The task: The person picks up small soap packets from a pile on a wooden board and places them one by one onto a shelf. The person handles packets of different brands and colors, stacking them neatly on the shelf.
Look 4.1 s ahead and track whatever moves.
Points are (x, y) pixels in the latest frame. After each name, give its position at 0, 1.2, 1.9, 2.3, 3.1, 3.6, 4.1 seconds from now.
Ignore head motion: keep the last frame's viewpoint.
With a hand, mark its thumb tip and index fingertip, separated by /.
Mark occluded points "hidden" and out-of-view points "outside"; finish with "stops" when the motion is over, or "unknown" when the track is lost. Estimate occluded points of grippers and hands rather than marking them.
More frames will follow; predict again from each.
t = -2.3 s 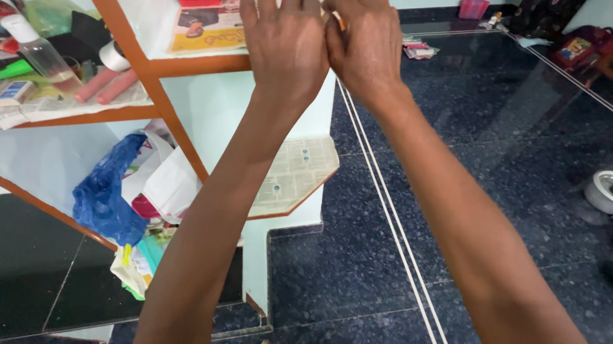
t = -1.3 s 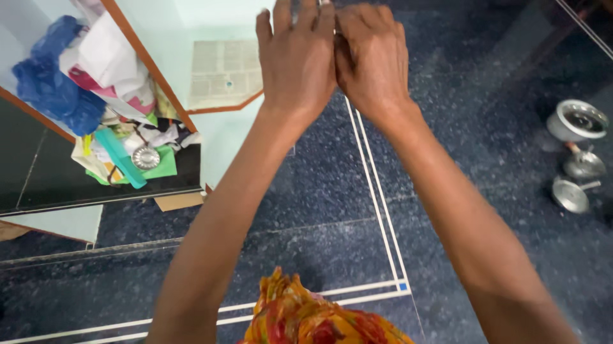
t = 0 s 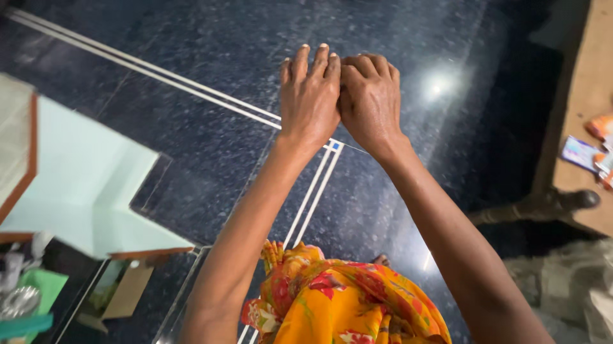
left hand: (332, 88)/(333, 54) (582, 208)/outside outside outside outside outside (591, 235)/(584, 229)
right hand: (344, 85)/(338, 69) (606, 218)/outside outside outside outside outside outside

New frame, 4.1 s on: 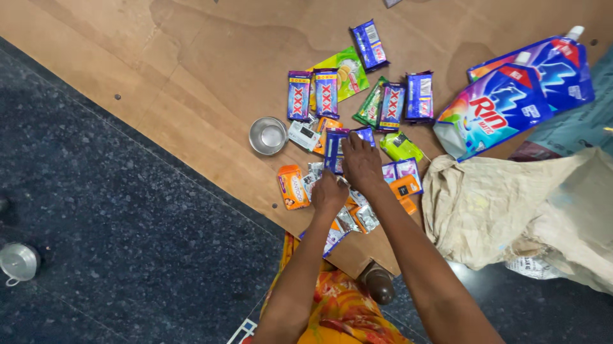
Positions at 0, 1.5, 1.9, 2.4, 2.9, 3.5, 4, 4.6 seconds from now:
blue XXX soap packets: (334, 151) (383, 147) (435, 180) (495, 241) (584, 328) outside outside outside
left hand: (342, 183)/(333, 180) (352, 150)/(350, 150) (400, 167)/(397, 162) (462, 205)/(456, 209) (557, 275)/(547, 272) outside outside outside
right hand: (346, 162)/(345, 140) (397, 159)/(405, 146) (443, 195)/(455, 185) (522, 258)/(514, 238) (585, 343)/(602, 321) outside outside outside

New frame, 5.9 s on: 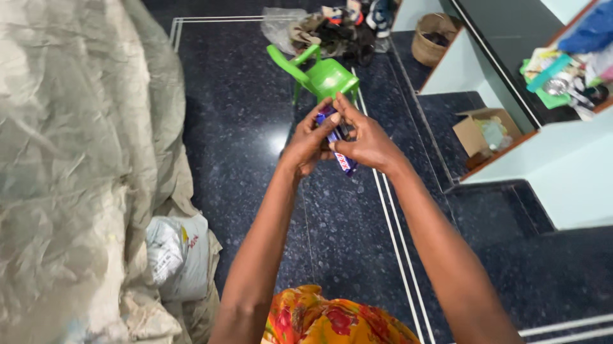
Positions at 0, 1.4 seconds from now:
blue XXX soap packets: (337, 143) (571, 82)
left hand: (335, 115)/(331, 100) (541, 93)/(545, 44)
right hand: (336, 144)/(342, 92) (575, 115)/outside

